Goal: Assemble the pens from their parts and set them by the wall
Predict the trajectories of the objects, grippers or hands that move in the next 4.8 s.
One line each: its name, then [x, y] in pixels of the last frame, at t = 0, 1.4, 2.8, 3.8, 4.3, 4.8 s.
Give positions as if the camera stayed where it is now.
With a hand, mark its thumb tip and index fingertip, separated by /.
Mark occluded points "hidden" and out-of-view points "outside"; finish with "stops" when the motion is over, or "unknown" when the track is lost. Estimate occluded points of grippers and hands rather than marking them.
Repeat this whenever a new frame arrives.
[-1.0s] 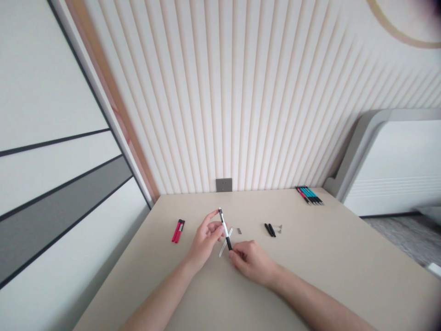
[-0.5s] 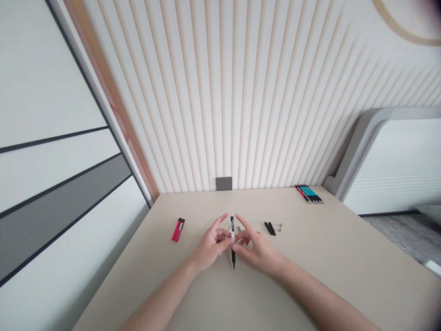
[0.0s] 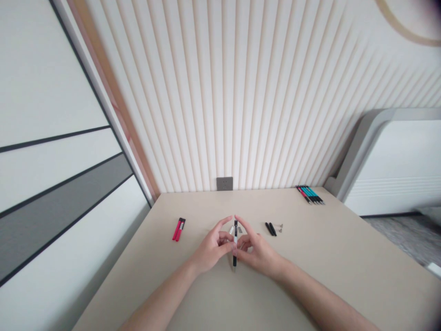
white and black pen: [235, 243] [240, 244] [279, 187] [322, 193] stops
left hand: [237, 244]/[233, 218] [232, 241]/[239, 237] [228, 237]/[231, 239] [226, 235]/[228, 237] [216, 228]/[219, 229] [191, 212]/[192, 213]
right hand: [235, 253]/[236, 217] [238, 247]/[239, 214] [285, 197]/[283, 195] [325, 199]/[324, 200] [328, 202]/[327, 203] [331, 200]/[329, 202]

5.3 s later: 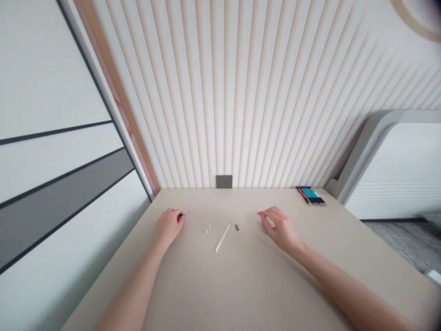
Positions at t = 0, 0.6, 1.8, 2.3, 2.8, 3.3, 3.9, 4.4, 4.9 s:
pink pen barrel: [181, 217] [198, 220] [232, 233] [238, 234] [239, 235] [236, 231] [233, 230] [230, 226] [224, 221]
pink pen barrel: [178, 217] [195, 221] [199, 224] [199, 224] [199, 224] [199, 224] [199, 224] [199, 224] hidden
left hand: [182, 216]/[183, 216] [200, 220]/[203, 219] [225, 233]/[227, 229] [230, 241]/[233, 237] [229, 240]/[233, 240] [226, 233]/[228, 232] [224, 229]/[225, 228] [221, 229]/[224, 231] [215, 223]/[219, 223]
right hand: [263, 218]/[258, 217] [227, 254]/[225, 257] [234, 239]/[229, 234] [235, 238]/[235, 234] [240, 236]/[236, 233] [240, 234]/[238, 232] [238, 235]/[234, 232] [240, 228]/[236, 226] [240, 231]/[238, 221]

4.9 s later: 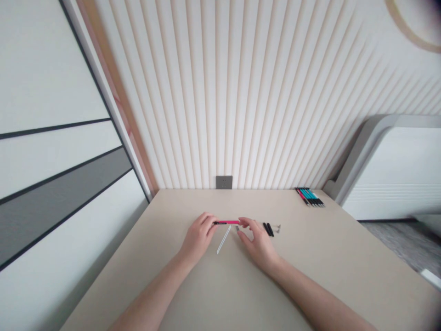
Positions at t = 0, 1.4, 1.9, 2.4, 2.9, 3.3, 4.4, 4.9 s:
pink pen barrel: [226, 222] [222, 221] [213, 210] [211, 208] [212, 209] [224, 220] [229, 226] [230, 226]
small white plastic pen part: hidden hidden [207, 234] [207, 234] [226, 228] [243, 223] [244, 225] hidden
left hand: [217, 224]/[220, 224] [215, 225]/[217, 224] [206, 216]/[208, 214] [206, 215]/[207, 214] [206, 216]/[207, 214] [216, 225]/[217, 225] [221, 229]/[221, 229] [222, 231]/[223, 230]
right hand: [242, 232]/[240, 222] [239, 231]/[236, 229] [243, 229]/[240, 230] [227, 236]/[221, 234] [208, 238]/[207, 241] [250, 229]/[245, 228] [248, 227]/[243, 222] [247, 228]/[241, 223]

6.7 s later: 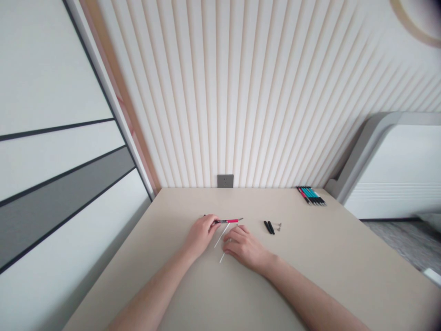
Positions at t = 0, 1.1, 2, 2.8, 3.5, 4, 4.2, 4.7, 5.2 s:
pink pen barrel: [226, 221] [219, 214] [231, 227] [223, 217] [224, 217] [225, 220] [227, 224] stops
white pen refill: [225, 253] [239, 214] [246, 228] [242, 217] [244, 216] [243, 220] [244, 224] stops
right hand: [225, 250]/[225, 253] [244, 216]/[245, 221] [251, 229]/[241, 225] [246, 220]/[243, 222] [257, 218]/[252, 219] [254, 223]/[249, 222] [251, 225]/[247, 218] [253, 227]/[249, 221] [253, 225]/[251, 219]

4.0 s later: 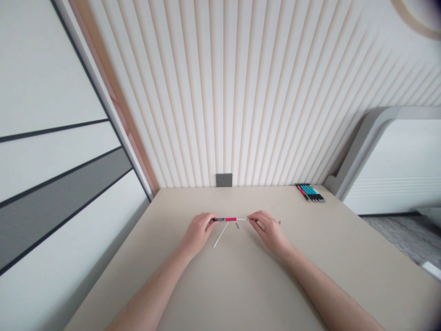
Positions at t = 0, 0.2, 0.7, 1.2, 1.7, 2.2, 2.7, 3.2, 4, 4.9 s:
white pen refill: [242, 219] [243, 223] [244, 225] [246, 224] [243, 227] [241, 222] [236, 212] [237, 215] [238, 214] [236, 210]
black pen grip section: [267, 226] [267, 226] [267, 226] [267, 226] [267, 226] [267, 226] [267, 226] [266, 222] [258, 212] [258, 220]
right hand: [252, 221]/[247, 221] [250, 224]/[245, 217] [251, 226]/[248, 220] [252, 224]/[250, 218] [248, 226]/[246, 221] [249, 224]/[245, 216] [268, 218]/[265, 217] [263, 223]/[259, 222] [265, 208]/[262, 207] [259, 215]/[255, 210]

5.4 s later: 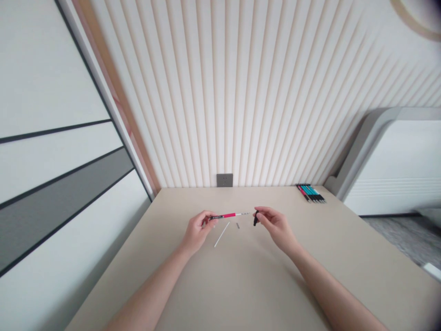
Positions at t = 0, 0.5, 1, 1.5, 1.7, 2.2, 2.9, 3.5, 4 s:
pink pen barrel: [223, 216] [223, 217] [223, 217] [228, 222] stops
left hand: [216, 220]/[216, 219] [216, 221]/[216, 219] [217, 221]/[217, 219] [222, 226]/[222, 223] [217, 220]/[222, 217] [214, 220]/[222, 220] [222, 224]/[224, 219] [223, 226]/[227, 223] [221, 223]/[224, 220]
right hand: [258, 215]/[255, 210] [266, 209]/[264, 206] [260, 214]/[258, 211] [255, 220]/[253, 218] [255, 219]/[253, 217] [255, 220]/[253, 218] [255, 219]/[253, 222] [255, 220]/[253, 226] [253, 223]/[251, 220]

